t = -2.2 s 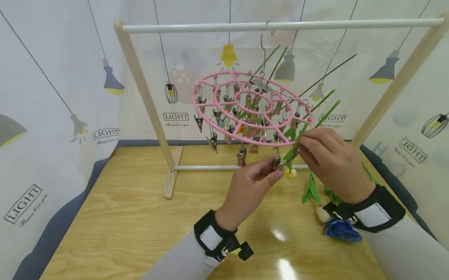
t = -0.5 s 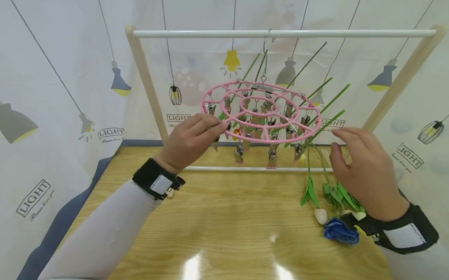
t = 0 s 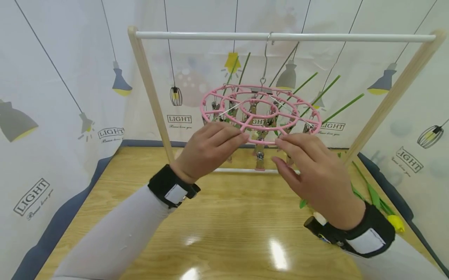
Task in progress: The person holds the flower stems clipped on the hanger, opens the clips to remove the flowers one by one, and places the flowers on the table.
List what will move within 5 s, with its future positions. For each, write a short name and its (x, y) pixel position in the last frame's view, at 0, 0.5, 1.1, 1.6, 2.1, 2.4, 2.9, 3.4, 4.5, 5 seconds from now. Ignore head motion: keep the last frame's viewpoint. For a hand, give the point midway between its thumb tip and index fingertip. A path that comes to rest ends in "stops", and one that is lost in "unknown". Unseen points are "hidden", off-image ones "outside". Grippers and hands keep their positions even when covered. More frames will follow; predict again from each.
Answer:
left hand: (244, 138) (254, 140) (213, 111) (211, 111) (215, 120) (219, 124) (238, 134) (252, 136) (215, 124) (219, 128)
right hand: (275, 149) (272, 145) (287, 142) (294, 142) (297, 136) (291, 140) (261, 142) (270, 140) (302, 135) (302, 132)

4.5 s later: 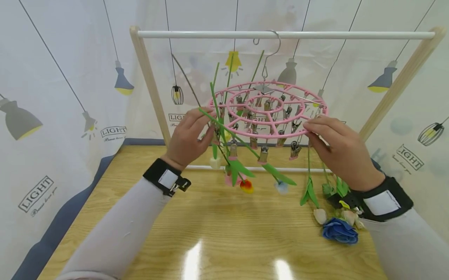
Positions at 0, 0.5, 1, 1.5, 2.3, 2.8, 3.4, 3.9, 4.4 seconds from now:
white tulip: (255, 152) (255, 152) (255, 152) (255, 152) (259, 156) (257, 157) (256, 159) (258, 158) (261, 160)
left hand: (216, 122) (220, 126) (214, 130) (261, 176) (273, 169) (269, 171) (266, 172) (268, 175) (267, 176)
right hand: (302, 133) (302, 130) (302, 131) (304, 130) (303, 131) (302, 132) (266, 156) stops

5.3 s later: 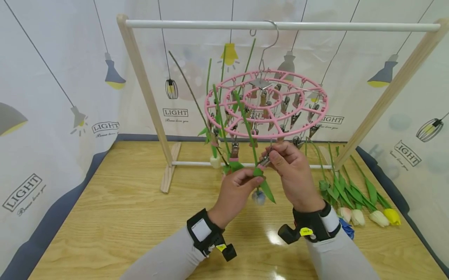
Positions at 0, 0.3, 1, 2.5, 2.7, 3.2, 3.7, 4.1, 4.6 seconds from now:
white tulip: (255, 159) (250, 161) (216, 151) (145, 180) (143, 181) stops
left hand: (262, 176) (258, 177) (229, 165) (149, 183) (147, 186) (145, 186) (147, 165) (188, 153) (235, 161)

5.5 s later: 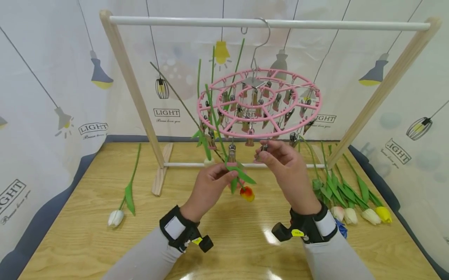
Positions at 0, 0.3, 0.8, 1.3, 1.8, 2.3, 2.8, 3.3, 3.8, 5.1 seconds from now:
orange-red tulip: (226, 157) (228, 158) (232, 159) (238, 159) (239, 160) (237, 159) (223, 159) (192, 155) (146, 145) (139, 185)
left hand: (239, 169) (240, 170) (243, 175) (246, 175) (247, 176) (245, 177) (233, 178) (205, 163) (160, 155) (142, 181)
right hand: (260, 149) (268, 145) (241, 154) (241, 153) (244, 155) (246, 154) (249, 147) (247, 148) (246, 149) (244, 151)

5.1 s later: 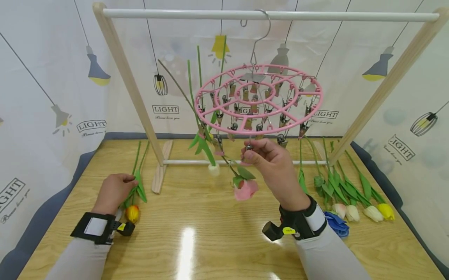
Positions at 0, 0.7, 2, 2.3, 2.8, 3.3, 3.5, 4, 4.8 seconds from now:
pink rose: (215, 145) (215, 145) (214, 145) (213, 145) (211, 145) (216, 147) (219, 149) (223, 149) (234, 148)
left hand: (141, 179) (141, 172) (231, 160) (233, 159) (230, 159) (234, 164) (235, 166) (238, 167) (243, 171)
right hand: (244, 149) (245, 149) (244, 149) (244, 150) (245, 150) (252, 145) (260, 141) (236, 155) (241, 150)

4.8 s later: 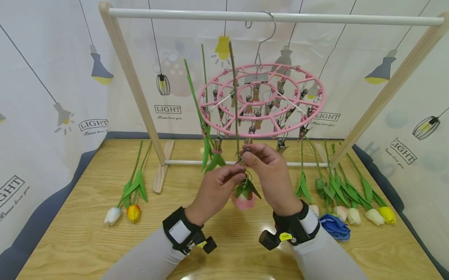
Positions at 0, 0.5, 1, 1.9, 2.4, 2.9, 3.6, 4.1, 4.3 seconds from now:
pink rose: (238, 149) (240, 148) (242, 148) (225, 148) (185, 143) (133, 138) (147, 172) (151, 183) (150, 186)
left hand: (245, 172) (247, 174) (246, 175) (235, 172) (202, 163) (155, 151) (154, 172) (156, 187) (156, 191)

